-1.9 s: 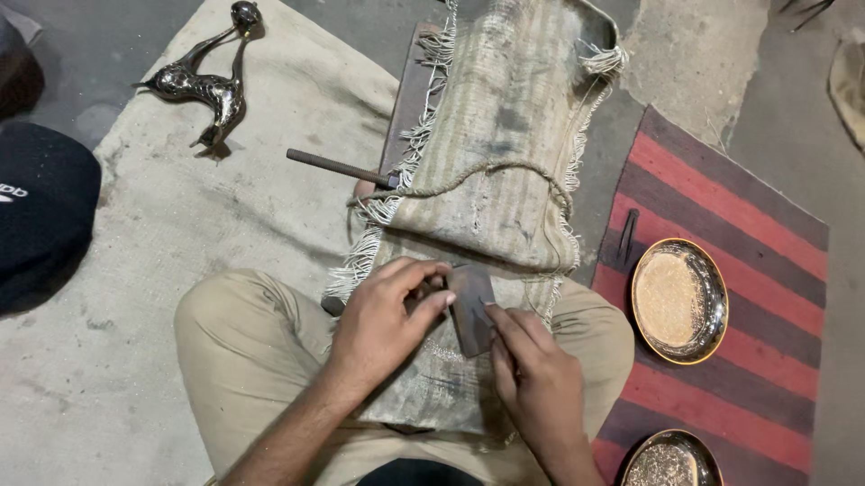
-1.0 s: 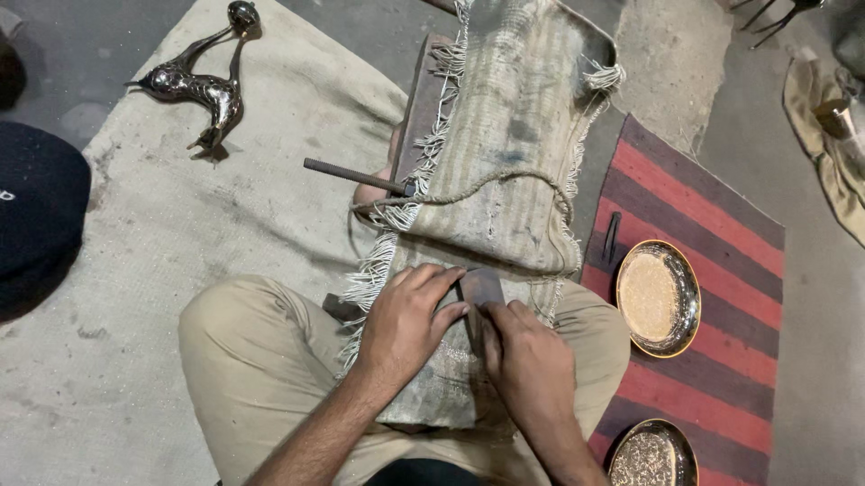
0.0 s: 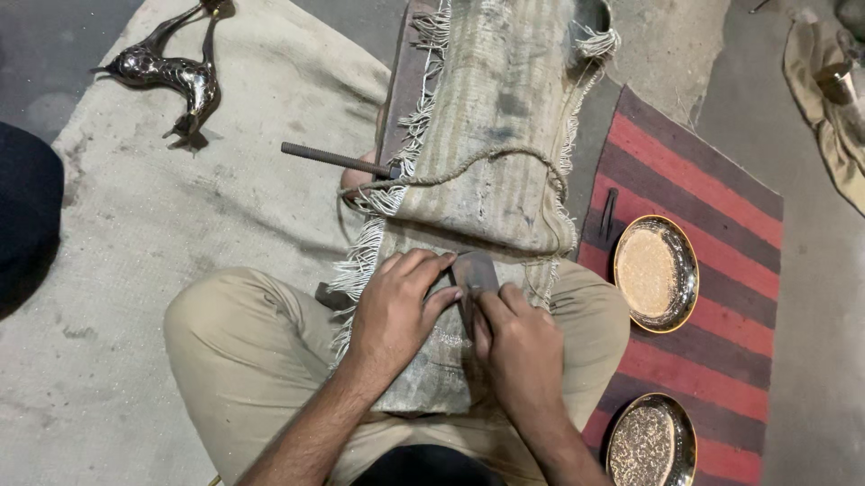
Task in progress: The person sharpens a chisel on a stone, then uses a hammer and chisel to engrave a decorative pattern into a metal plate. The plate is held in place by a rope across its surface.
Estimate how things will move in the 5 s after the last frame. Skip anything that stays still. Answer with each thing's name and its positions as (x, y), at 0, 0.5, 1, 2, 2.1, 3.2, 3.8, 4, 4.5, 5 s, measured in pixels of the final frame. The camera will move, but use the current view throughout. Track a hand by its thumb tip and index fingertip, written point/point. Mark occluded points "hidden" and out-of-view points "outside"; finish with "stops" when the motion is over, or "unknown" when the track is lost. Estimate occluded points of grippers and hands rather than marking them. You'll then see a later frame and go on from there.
flat grey sharpening stone: (474, 281) (444, 296) (406, 318) (347, 373) (341, 373) (318, 407) (344, 423) (357, 426) (408, 464) (436, 455)
dark-handled engraving chisel: (477, 293) (449, 323) (408, 326) (349, 383) (341, 384) (327, 431) (351, 438) (361, 432) (415, 481) (438, 458)
left hand: (461, 294)/(447, 258) (423, 306)/(414, 266) (390, 339)/(380, 298) (328, 395)/(320, 349) (322, 397)/(313, 350) (295, 424)/(287, 375) (321, 444)/(314, 393) (337, 453)/(328, 405) (387, 478)/(378, 431) (422, 484)/(412, 438)
right hand: (477, 317)/(478, 300) (447, 338)/(450, 322) (411, 358)/(414, 341) (349, 409)/(353, 395) (342, 414)/(346, 401) (324, 447)/(328, 430) (352, 464)/(355, 449) (361, 463)/(369, 453) outside/(415, 478) outside/(446, 480)

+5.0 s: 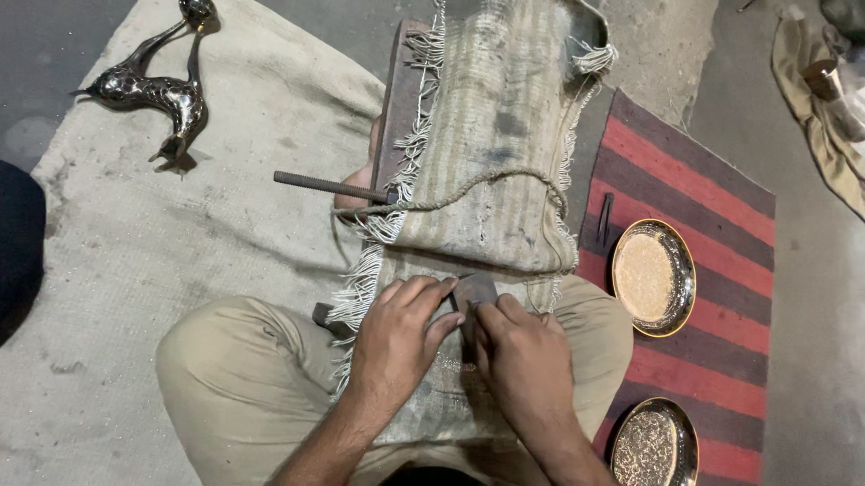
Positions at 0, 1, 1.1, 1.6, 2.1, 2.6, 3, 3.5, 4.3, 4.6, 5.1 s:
flat grey sharpening stone: (474, 298) (471, 291) (470, 284) (445, 286) (423, 292) (412, 282) (419, 275) (420, 269) (426, 241) (426, 241) (429, 218)
dark-handled engraving chisel: (474, 308) (502, 267) (495, 256) (468, 262) (444, 273) (446, 265) (438, 243) (443, 237) (464, 198) (472, 170) (447, 238)
left hand: (461, 325)/(449, 284) (476, 231)/(473, 210) (477, 212)/(475, 195) (460, 206)/(460, 197) (436, 189)/(433, 218) (439, 215)/(436, 206) (433, 192)/(431, 184) (441, 186)/(438, 189) (380, 172)/(340, 138) (354, 150)/(351, 135) (301, 180)/(286, 133)
right hand: (479, 342)/(484, 326) (505, 250)/(500, 231) (500, 235)/(493, 218) (473, 233)/(469, 218) (446, 244)/(444, 228) (458, 243)/(447, 228) (446, 235)/(444, 212) (455, 231)/(451, 208) (470, 201)/(459, 192) (485, 193)/(483, 165) (423, 251)/(467, 212)

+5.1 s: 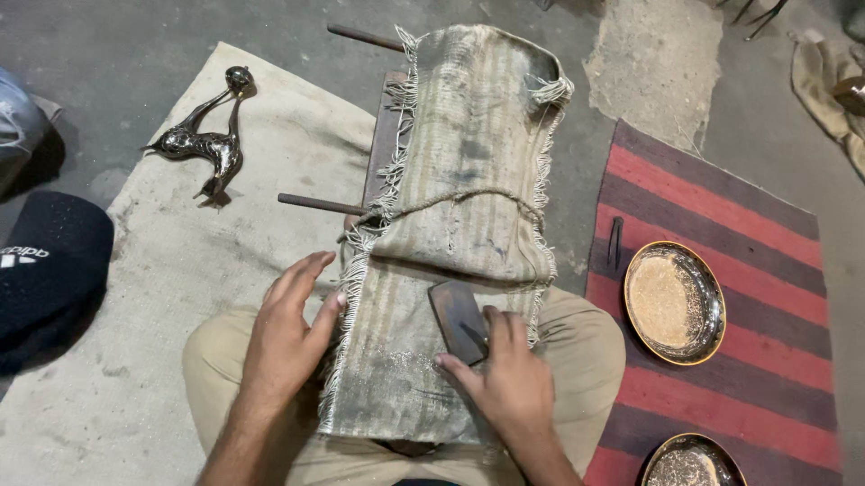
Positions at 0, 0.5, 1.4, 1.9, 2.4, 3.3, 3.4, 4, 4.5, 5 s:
flat grey sharpening stone: (458, 321) (669, 372) (617, 415) (617, 415) (617, 415) hidden hidden hidden hidden hidden
dark-handled engraving chisel: (477, 337) (683, 398) hidden hidden hidden hidden (621, 235) (606, 241) (596, 245) (596, 242)
large black engraved plate with gold rim: (689, 464) (689, 464) (701, 455) (711, 458) (769, 336) (481, 257) (483, 254) (479, 253) (474, 254) (472, 256)
twisted beige rope: (462, 194) (462, 194) (490, 201) (497, 227) (505, 216) (476, 135) (489, 130) (559, 161) (485, 213) (477, 208)
left hand: (339, 296)/(327, 253) (378, 279)/(371, 236) (436, 225)/(429, 200) (437, 263)/(432, 248) (450, 218)/(459, 201) (477, 118)/(482, 100) (492, 115)/(501, 96) (522, 200)/(535, 174) (349, 195)/(342, 179) (411, 170)/(426, 191)
right hand: (454, 352)/(495, 309) (641, 385)/(677, 378) (680, 437)/(667, 441) (737, 467)/(721, 454) (766, 396)/(760, 374) (599, 227)/(577, 223) (605, 197)/(583, 192) (553, 179)/(555, 148) (583, 228)/(581, 213) (575, 212)/(569, 196)

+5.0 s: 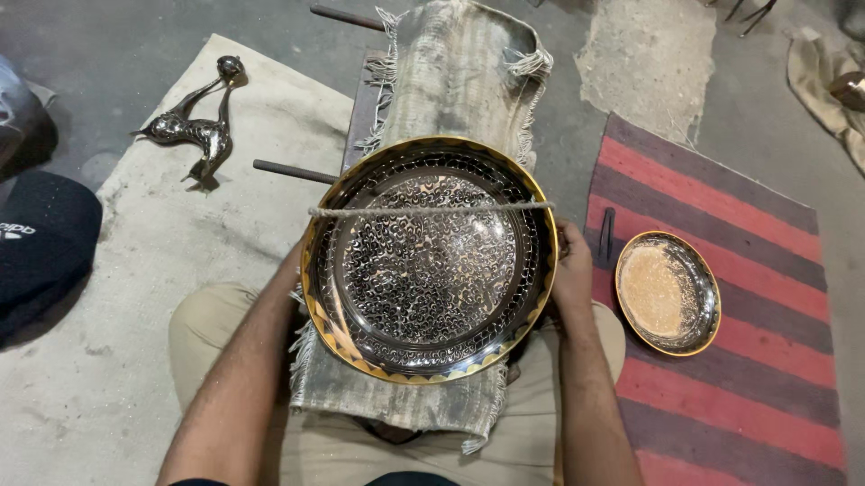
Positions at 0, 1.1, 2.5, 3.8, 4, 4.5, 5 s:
dark-handled engraving chisel: (562, 246) (579, 279) hidden (320, 181) (285, 212) (272, 228) (260, 234)
twisted beige rope: (432, 209) (433, 208) (439, 198) (437, 218) (431, 236) (429, 267) (424, 286)
left hand: (367, 171)/(386, 193) (367, 178)/(383, 180) (412, 425)/(422, 379) (309, 201)/(320, 195) (286, 236)/(296, 226) (279, 254)/(288, 241) (271, 268)/(283, 253)
right hand: (539, 214)/(535, 198) (543, 271)/(563, 246) (508, 420)/(522, 380) (539, 233)/(552, 204) (540, 252)/(557, 227) (528, 270)/(549, 245) (525, 273)/(540, 249)

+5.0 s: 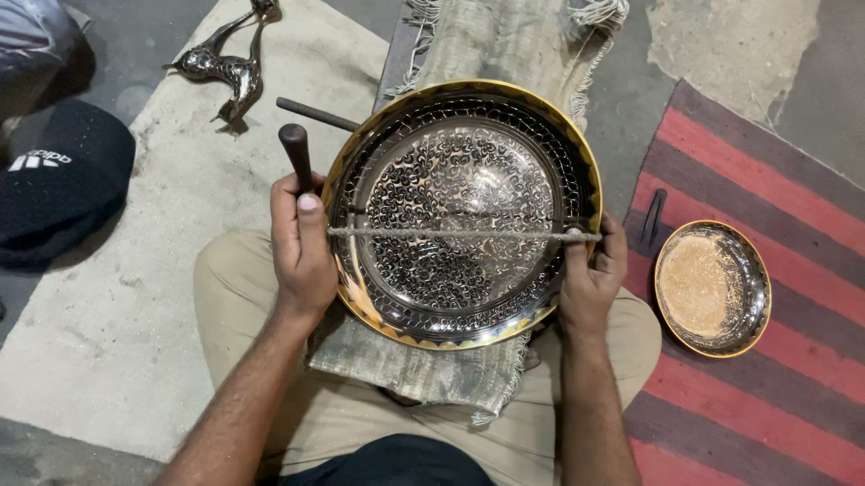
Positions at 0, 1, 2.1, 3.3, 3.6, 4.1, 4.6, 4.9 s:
dark-handled engraving chisel: (299, 159) (290, 188) (306, 228) (479, 309) (480, 309) (481, 314) stops
twisted beige rope: (464, 234) (460, 235) (463, 212) stops
wooden stick hammer: hidden hidden hidden (654, 446) (618, 424) (545, 361) (555, 371) (586, 386)
left hand: (308, 196)/(320, 183) (307, 220)/(308, 198) (327, 271)/(324, 234) (456, 336)/(483, 299) (455, 336)/(490, 298) (452, 339)/(483, 305) stops
right hand: (572, 233)/(592, 209) (564, 246)/(601, 204) (559, 330)/(561, 318) (573, 475)/(585, 462) (551, 443)/(583, 420) (530, 413)/(563, 366) (530, 416)/(559, 373) (535, 412)/(568, 383)

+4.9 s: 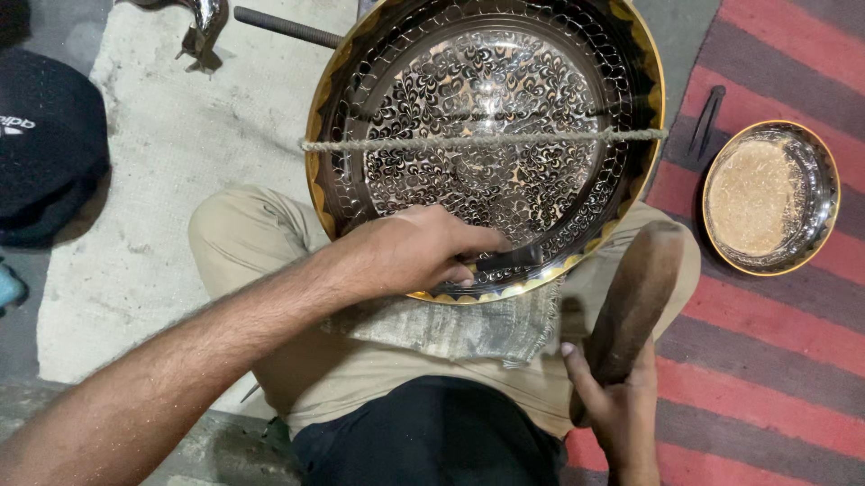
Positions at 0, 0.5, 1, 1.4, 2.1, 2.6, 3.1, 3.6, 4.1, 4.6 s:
wooden stick hammer: (627, 319) (618, 324) (588, 323) (645, 333) (606, 318) (620, 303) (631, 304) (695, 315) (590, 304) (584, 310)
right hand: (571, 347)/(607, 316) (570, 352)/(608, 325) (571, 362)/(613, 327) (582, 355)/(618, 336) (592, 363)/(637, 321) (587, 350)/(643, 307) (583, 352)/(633, 316) (602, 345)/(653, 303) (580, 352)/(620, 307) (578, 357)/(618, 314)

